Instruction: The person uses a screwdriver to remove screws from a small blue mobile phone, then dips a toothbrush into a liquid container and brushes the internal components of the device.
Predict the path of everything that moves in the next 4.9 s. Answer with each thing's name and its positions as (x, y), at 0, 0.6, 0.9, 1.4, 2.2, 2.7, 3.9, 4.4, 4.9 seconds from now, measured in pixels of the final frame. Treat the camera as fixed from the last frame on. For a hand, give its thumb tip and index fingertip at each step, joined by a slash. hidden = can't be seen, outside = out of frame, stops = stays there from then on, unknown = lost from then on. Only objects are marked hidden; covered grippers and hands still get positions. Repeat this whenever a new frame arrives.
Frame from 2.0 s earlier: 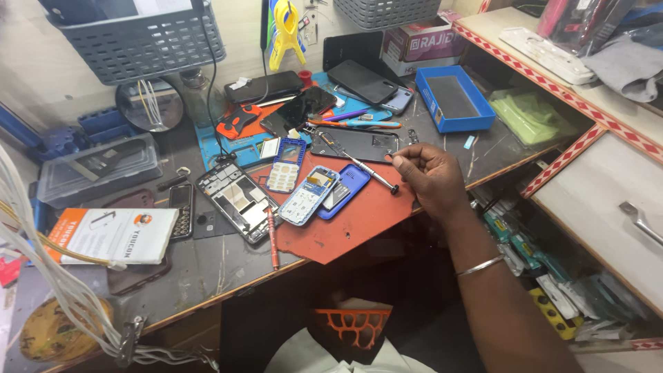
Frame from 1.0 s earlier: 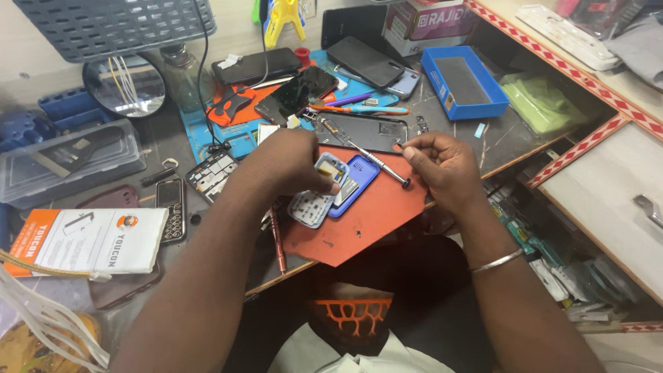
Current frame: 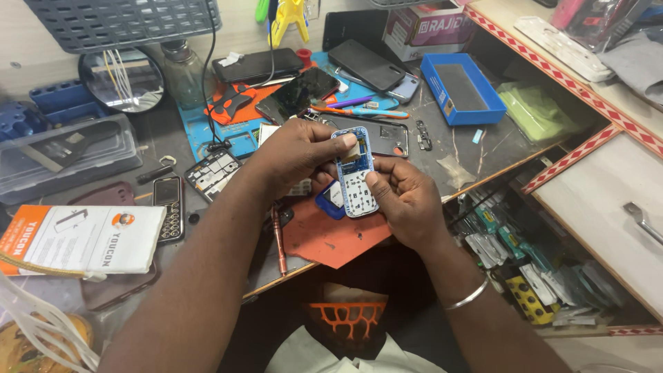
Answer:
silver precision screwdriver: (383, 167) (383, 167) (383, 167) (385, 166) (412, 132) (400, 147) (397, 156) stops
left hand: (352, 140)/(351, 158) (358, 154)/(361, 134) (350, 146)/(355, 132) (351, 155)/(350, 151) (352, 153)/(349, 153) (351, 153)/(350, 151) (349, 148)/(351, 150) (350, 149)/(350, 153) (347, 142)/(351, 150)
right hand: (372, 177)/(363, 167) (381, 172)/(374, 166) (394, 169)/(407, 157) (394, 175)/(404, 173) (435, 139)/(436, 135) (424, 145)/(427, 147) (421, 149)/(410, 149) stops

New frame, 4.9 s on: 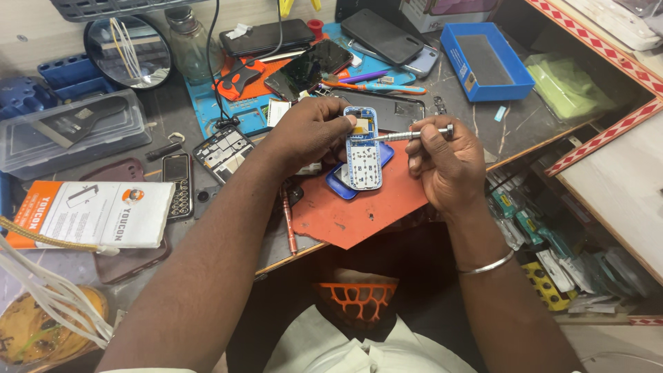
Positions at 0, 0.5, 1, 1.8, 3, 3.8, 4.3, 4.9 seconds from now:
light blue keypad phone body with exposed circuit board: (363, 148) (365, 149) (363, 150) (362, 149) (347, 138) (351, 150) stops
silver precision screwdriver: (406, 136) (405, 136) (403, 137) (415, 136) (380, 144) stops
orange and blue toothbrush: (374, 86) (374, 86) (374, 86) (374, 86) (385, 46) (408, 140) (398, 152) (402, 154)
left hand: (354, 120)/(358, 128) (354, 119)/(359, 128) (353, 120)/(357, 130) (350, 118)/(356, 128) (330, 102)/(338, 104) (338, 119)/(346, 118) stops
right hand: (431, 129)/(420, 129) (430, 129)/(420, 128) (428, 130)/(418, 129) (436, 129)/(429, 128) (406, 65)/(402, 49) (406, 146)/(413, 140) (402, 155)/(409, 145) (407, 159)/(408, 154)

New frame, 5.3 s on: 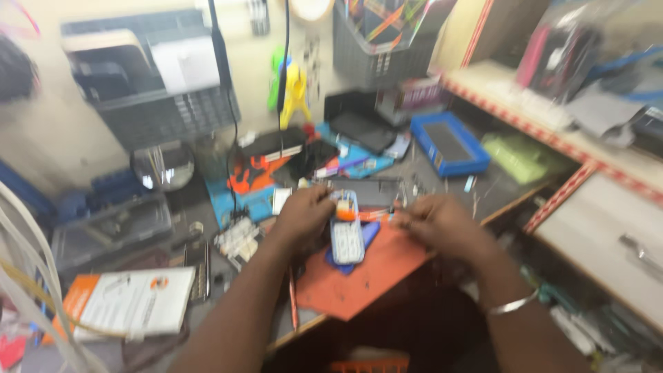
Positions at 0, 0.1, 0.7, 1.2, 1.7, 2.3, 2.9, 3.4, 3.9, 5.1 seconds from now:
orange and blue toothbrush: (390, 216) (381, 232) (416, 180) (413, 188) stops
clear plastic spray bottle with black nozzle: hidden hidden hidden hidden hidden (483, 102) outside hidden hidden hidden
clear plastic spray bottle with black nozzle: hidden hidden hidden hidden hidden hidden hidden hidden outside (418, 171)
right hand: (398, 229)/(400, 233) (391, 235)/(395, 239) (422, 191)/(427, 188) outside outside (491, 90)/(469, 87) outside outside outside (385, 188)/(391, 171)

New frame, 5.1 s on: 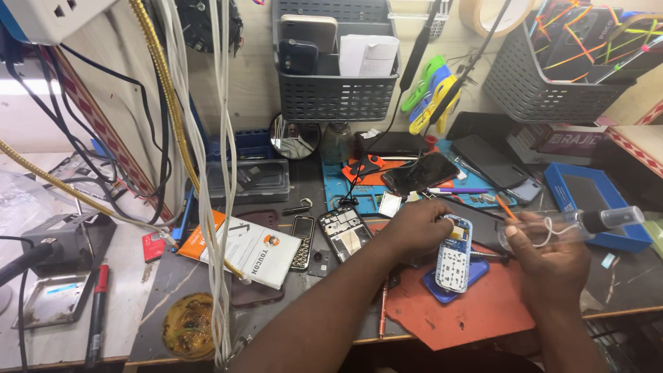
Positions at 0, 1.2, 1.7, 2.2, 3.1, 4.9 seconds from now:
clear plastic spray bottle with black nozzle: (559, 228) (485, 254) (500, 267) (503, 264) (475, 251) hidden
small clear spray bottle cap: (623, 217) (467, 216) (417, 184) (422, 191) (454, 215) hidden
left hand: (449, 222)/(451, 216) (476, 210)/(479, 219) (414, 165)/(419, 188) (419, 174)/(425, 190) (458, 206)/(464, 217) (446, 195)/(435, 197)
right hand: (510, 232)/(523, 216) (483, 266)/(473, 260) (528, 256)/(481, 245) (535, 258)/(488, 235) (463, 257)/(477, 236) (660, 77)/outside

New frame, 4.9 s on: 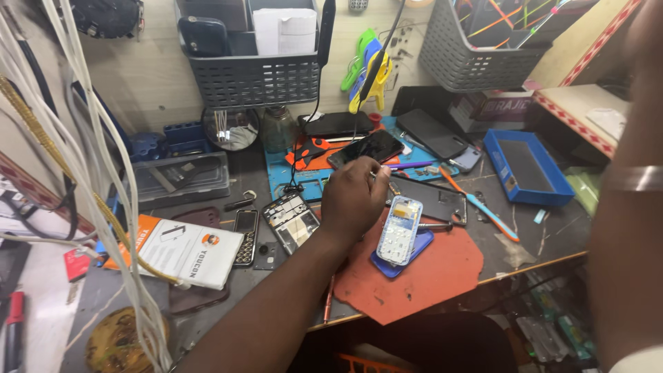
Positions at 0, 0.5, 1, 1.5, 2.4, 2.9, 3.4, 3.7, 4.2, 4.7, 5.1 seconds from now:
orange and blue toothbrush: (479, 204) (468, 194) (476, 198) (477, 201) (506, 225) (573, 204) (579, 200) (539, 182) (522, 173) (566, 185) (614, 163)
glass dispenser bottle with metal flip lid: (279, 130) (266, 120) (257, 113) (312, 133) (494, 207) (513, 225) (505, 223) (504, 222) (502, 220) (508, 224) (526, 218)
left hand: (388, 169)/(380, 172) (325, 131)/(296, 120) (274, 107)/(267, 112) (317, 111)/(291, 117) (515, 191)/(485, 174) (534, 210)/(505, 189) (524, 243)/(504, 203) (517, 242)/(501, 203) (512, 240)/(497, 203) (517, 241)/(496, 204) (526, 252)/(502, 206)
right hand: (566, 32)/(573, 36) (463, 200)/(466, 201) (464, 201)/(464, 204) (466, 199)/(467, 203) (494, 221)/(505, 206) (554, 230)/(561, 219) (530, 217)/(549, 211) (513, 201)/(536, 196) (505, 202)/(527, 196) (544, 196)/(562, 189) (578, 183)/(581, 176)

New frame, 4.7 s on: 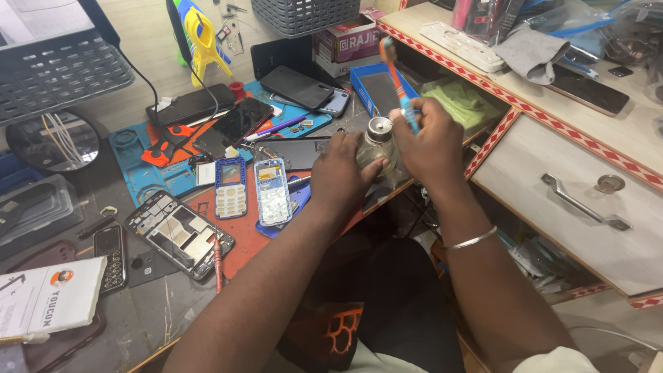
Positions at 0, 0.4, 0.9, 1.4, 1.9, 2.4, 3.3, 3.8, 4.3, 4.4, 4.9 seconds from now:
light blue keypad phone body with exposed circuit board: (272, 192) (272, 192) (272, 192) (280, 191) (270, 166) (270, 162) (249, 157) stops
orange and blue toothbrush: (404, 99) (437, 67) (446, 75) (443, 142) stops
glass dispenser bottle with metal flip lid: (378, 151) (394, 140) (403, 140) stops
left hand: (386, 164)/(362, 136) (395, 170)/(366, 136) (383, 156)/(359, 134) (298, 193)/(252, 165) (278, 154)/(276, 147) (271, 146)/(276, 137) (259, 146)/(247, 125) (259, 151)/(246, 124) (260, 156)/(250, 129) stops
right hand: (392, 115)/(406, 104) (419, 95)/(420, 87) (440, 87)/(447, 80) (451, 156)/(444, 128) (448, 161)/(444, 137) (448, 165)/(444, 142) (456, 166)/(453, 142) (454, 166)/(450, 141) (449, 166)/(447, 142) stops

